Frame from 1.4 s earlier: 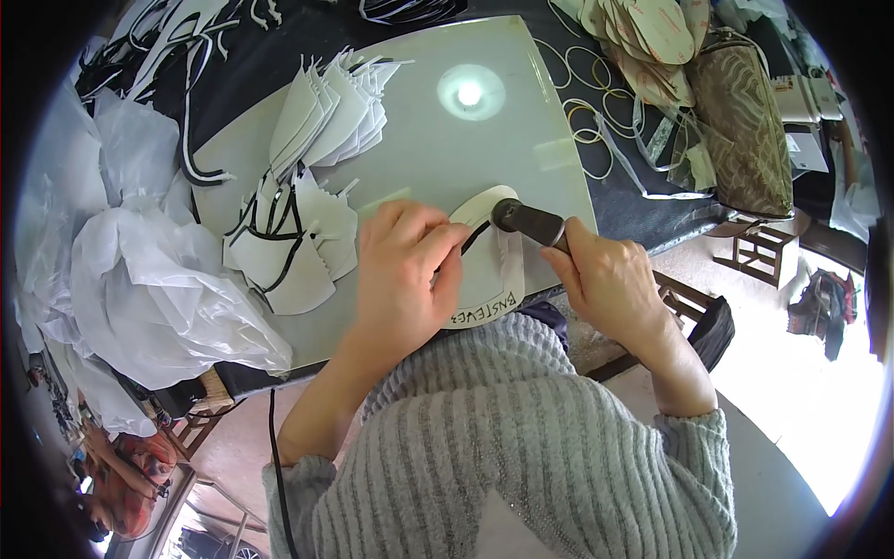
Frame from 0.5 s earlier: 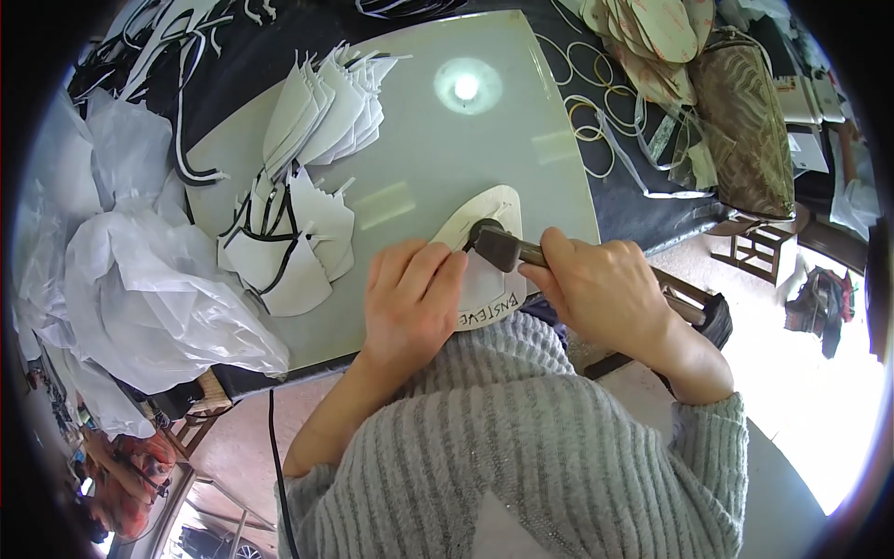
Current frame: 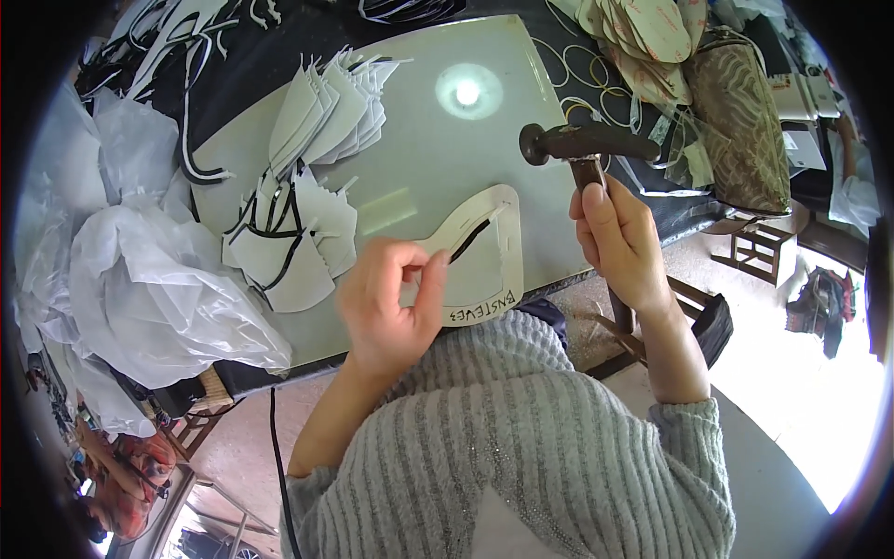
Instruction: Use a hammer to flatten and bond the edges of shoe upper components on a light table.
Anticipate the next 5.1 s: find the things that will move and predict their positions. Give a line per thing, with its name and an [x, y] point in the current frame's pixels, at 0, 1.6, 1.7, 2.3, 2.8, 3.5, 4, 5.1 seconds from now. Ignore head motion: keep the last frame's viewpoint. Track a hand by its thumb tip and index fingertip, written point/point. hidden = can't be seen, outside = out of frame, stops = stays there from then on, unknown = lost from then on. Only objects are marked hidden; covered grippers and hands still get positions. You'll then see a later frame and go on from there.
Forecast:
wooden-handled cobbler's hammer: [591, 182] [552, 173] [550, 173] [507, 192] [519, 184] [514, 162] [531, 168] [514, 168]
white shoe upper piece with black trim: [471, 268] [470, 253] [473, 253] [454, 259] [272, 261] stops
white shoe upper piece with black trim: hidden hidden hidden hidden [291, 118] [444, 165] [434, 216] [458, 242]
left hand: [450, 261]/[432, 266] [440, 225]/[423, 191] [445, 226]/[427, 187] [434, 237]/[425, 233] [268, 137]/[246, 119] [439, 208]/[416, 136] [419, 226]/[396, 233] [442, 249]/[419, 234]
right hand: [573, 194]/[572, 215] [509, 212]/[514, 178] [507, 214]/[513, 179] [470, 227]/[476, 196] [490, 195]/[492, 192] [467, 200]/[482, 161] [503, 185]/[511, 176] [484, 204]/[510, 182]

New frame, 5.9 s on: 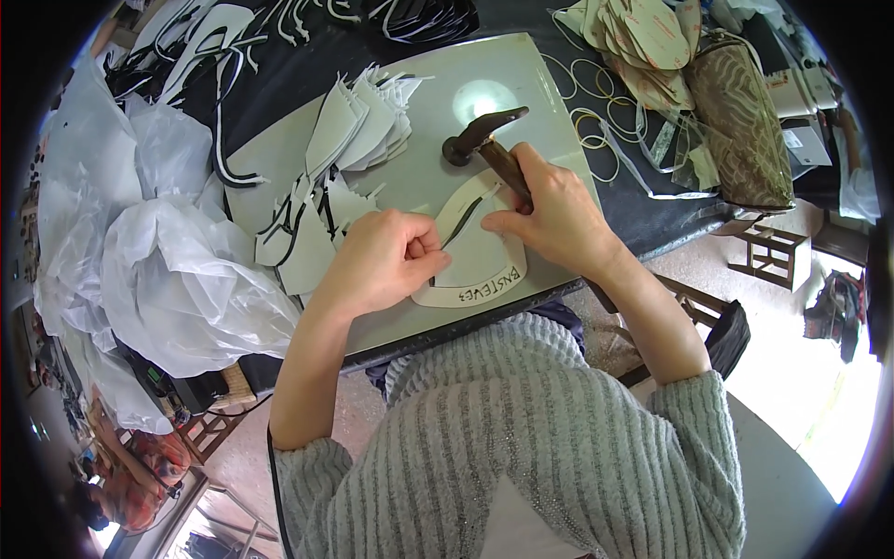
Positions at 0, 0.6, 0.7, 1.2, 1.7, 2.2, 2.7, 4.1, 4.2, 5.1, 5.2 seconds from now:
wooden-handled cobbler's hammer: [511, 175] [512, 175] [509, 173] [510, 175] [511, 174] [510, 175] [516, 174] [503, 189] [505, 188] [534, 184] [532, 184]
cream cardboard template with lettering: [478, 260] [478, 260] [478, 260] [481, 265] [492, 264] [493, 264] [494, 266] [471, 250] [473, 249] [490, 227] [488, 227]
white shoe upper piece with black trim: [471, 249] [475, 257] [474, 257] [476, 258] [486, 258] [488, 259] [489, 260] [483, 244] [483, 242] [486, 233] [483, 232]
left hand: [444, 260]/[425, 264] [443, 268]/[421, 273] [447, 269]/[424, 272] [445, 269]/[424, 272] [468, 265]/[455, 246] [468, 261]/[457, 242] [467, 265]/[458, 243] [504, 314]/[509, 268] [508, 317]/[512, 266] [504, 279]/[499, 235] [503, 278]/[495, 234]
right hand: [492, 223]/[524, 185] [491, 226]/[520, 176] [490, 227]/[519, 175] [502, 217]/[523, 178] [508, 213]/[522, 179] [506, 212]/[518, 179] [510, 208]/[527, 178] [498, 236]/[518, 187] [500, 235]/[519, 188] [522, 232]/[536, 177] [518, 234]/[535, 179]

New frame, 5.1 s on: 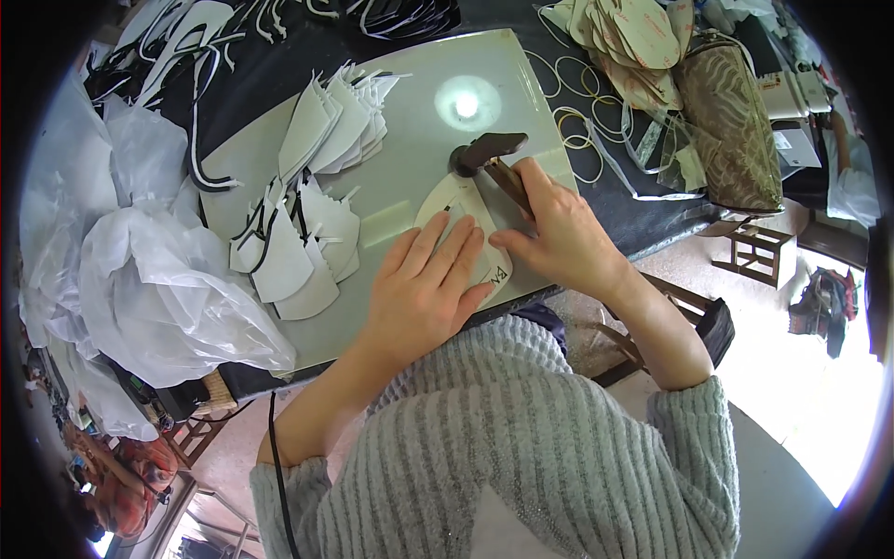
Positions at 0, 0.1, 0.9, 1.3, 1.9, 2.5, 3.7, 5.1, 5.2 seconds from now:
wooden-handled cobbler's hammer: [511, 186] [510, 186] [497, 199] [496, 198] [496, 174] [494, 196] [498, 204] [490, 214] [489, 213]
cream cardboard template with lettering: [465, 231] [464, 231] [450, 250] [451, 249] [452, 252] [454, 249] [454, 246] [447, 251] [443, 250]
white shoe upper piece with black trim: [461, 238] [458, 237] [444, 242] [447, 242] [447, 242] [450, 243] [451, 244] [446, 250] [443, 249]
left hand: [481, 284]/[475, 239] [479, 283]/[471, 238] [426, 219]/[421, 210] [429, 222]/[432, 209] [433, 229]/[437, 210] [427, 244]/[433, 220] [426, 254]/[428, 223] [422, 250]/[421, 234] [417, 253]/[418, 235]
right hand: [499, 235]/[514, 178] [495, 238]/[512, 180] [503, 216]/[522, 201] [504, 213]/[523, 198] [492, 194]/[519, 177] [498, 215]/[521, 197] [491, 224]/[519, 212] [489, 231]/[514, 219] [487, 232]/[515, 220]

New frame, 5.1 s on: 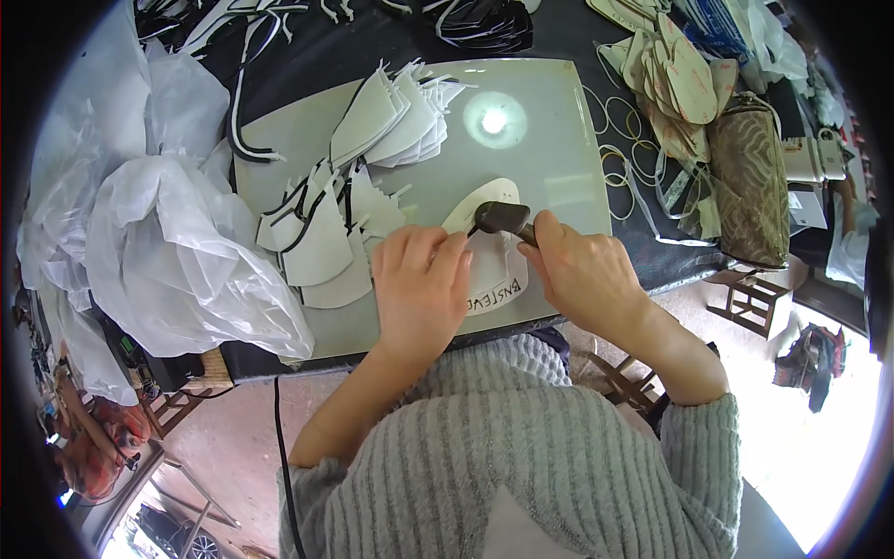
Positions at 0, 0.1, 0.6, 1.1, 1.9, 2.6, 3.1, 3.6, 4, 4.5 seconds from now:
wooden-handled cobbler's hammer: [529, 232] [529, 231] [522, 243] [527, 243] [516, 251] [519, 253] [513, 265] [507, 270] [489, 266] [483, 268]
cream cardboard template with lettering: [483, 261] [480, 260] [483, 262] [479, 265] [480, 270] [477, 274] [473, 275] [475, 275] [471, 278] [468, 283]
white shoe upper piece with black trim: [483, 260] [480, 259] [484, 263] [479, 268] [479, 275] [475, 283] [468, 287] [466, 289] stops
left hand: [458, 256]/[462, 241] [453, 259]/[459, 241] [455, 277]/[463, 249] [447, 265]/[456, 247] [446, 279]/[458, 256] [436, 282]/[447, 263] [433, 282]/[439, 267] [435, 279]/[440, 266] [435, 288]/[430, 276] [430, 286]/[428, 277]
right hand: [526, 249]/[552, 241] [524, 249]/[552, 242] [519, 261]/[548, 250] [526, 261]/[552, 252] [517, 269]/[546, 258] [521, 269]/[550, 249] [514, 278]/[537, 258] [513, 287]/[540, 270] [499, 277]/[522, 270] [485, 281]/[515, 273]

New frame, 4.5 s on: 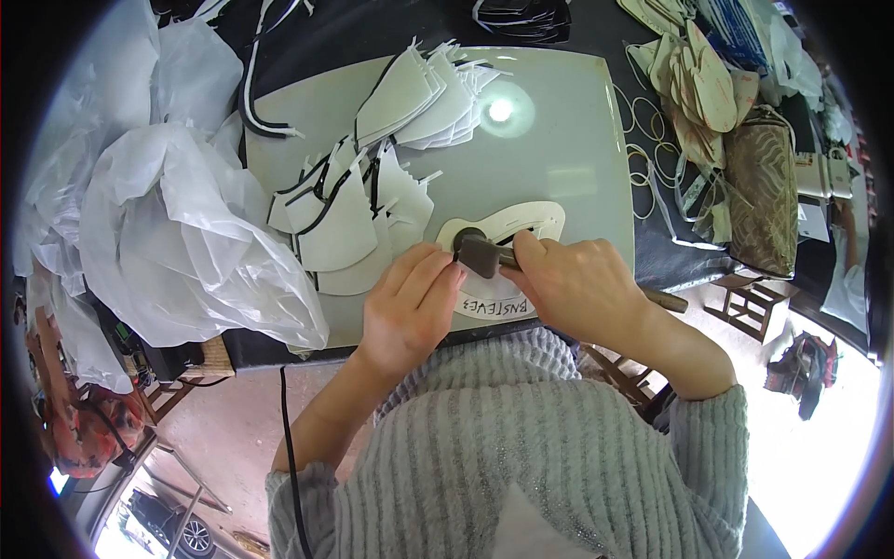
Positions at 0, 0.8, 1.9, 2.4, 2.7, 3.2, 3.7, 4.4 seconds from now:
wooden-handled cobbler's hammer: [510, 259] [594, 223] [512, 175] [522, 188] [547, 189] [543, 193] [544, 193] [564, 240]
cream cardboard template with lettering: [494, 273] [525, 268] [482, 271] [496, 275] [507, 267] [511, 270] [511, 268] [499, 267]
white shoe upper piece with black trim: [487, 282] [519, 260] [466, 261] [489, 265] [504, 264] [509, 266] [511, 265] [343, 218]
left hand: [454, 274]/[454, 265] [497, 235]/[518, 221] [485, 212]/[472, 207] [495, 225]/[485, 213] [504, 228]/[492, 214] [509, 227]/[495, 219] [506, 220]/[494, 216] [445, 248]/[449, 237]
right hand: [511, 271]/[542, 264] [581, 239]/[606, 243] [502, 229]/[532, 197] [519, 236]/[539, 204] [540, 236]/[562, 209] [541, 237]/[560, 207] [539, 232]/[560, 206] [564, 253]/[589, 251]

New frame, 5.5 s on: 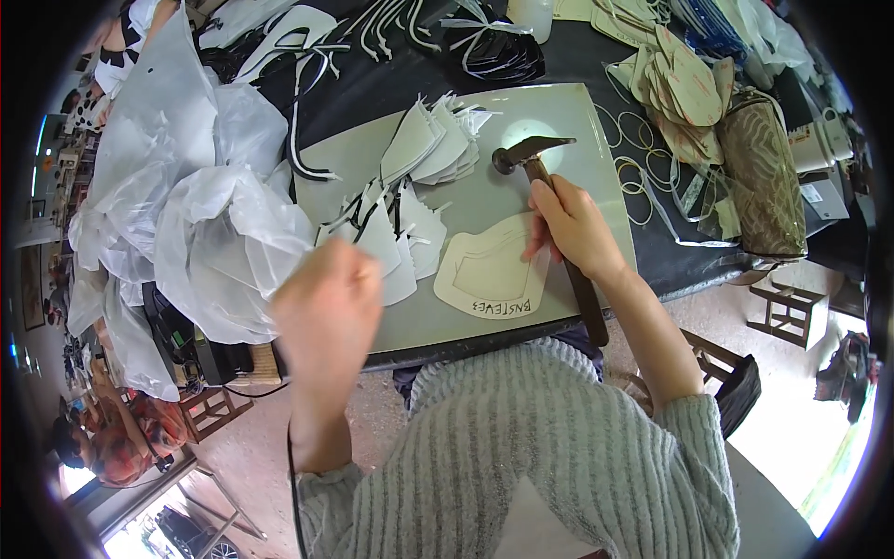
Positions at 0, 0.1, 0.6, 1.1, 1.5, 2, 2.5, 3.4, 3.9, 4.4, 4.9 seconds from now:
wooden-handled cobbler's hammer: [548, 203] [539, 201] [552, 202] [521, 177] [521, 202] [521, 203] [516, 207] [552, 216] [555, 217] [594, 206] [582, 204]
white shoe upper piece with black trim: [374, 245] [374, 245] [375, 259] [458, 255] [489, 293] [497, 293] [495, 286] [442, 263] [369, 266] stops
white shoe upper piece with black trim: hidden hidden hidden hidden hidden hidden hidden [414, 142] [401, 145] [410, 139] [461, 160]
left hand: [356, 251]/[352, 271] [402, 239]/[392, 249] [363, 232]/[350, 221] [428, 219]/[437, 206] [445, 251]/[461, 243] [466, 255]/[469, 252] [475, 250]/[470, 249] [425, 265]/[421, 250] [397, 152]/[380, 147] [405, 152]/[386, 147] [448, 172]/[438, 153]
right hand: [536, 186]/[538, 213] [524, 184]/[527, 209] [534, 194]/[538, 213] [468, 218]/[491, 184] [482, 258]/[496, 219] [490, 259]/[500, 222] [494, 257]/[499, 225] [517, 254]/[532, 232] [529, 229]/[541, 229] [569, 205]/[578, 211] [557, 207]/[566, 216]

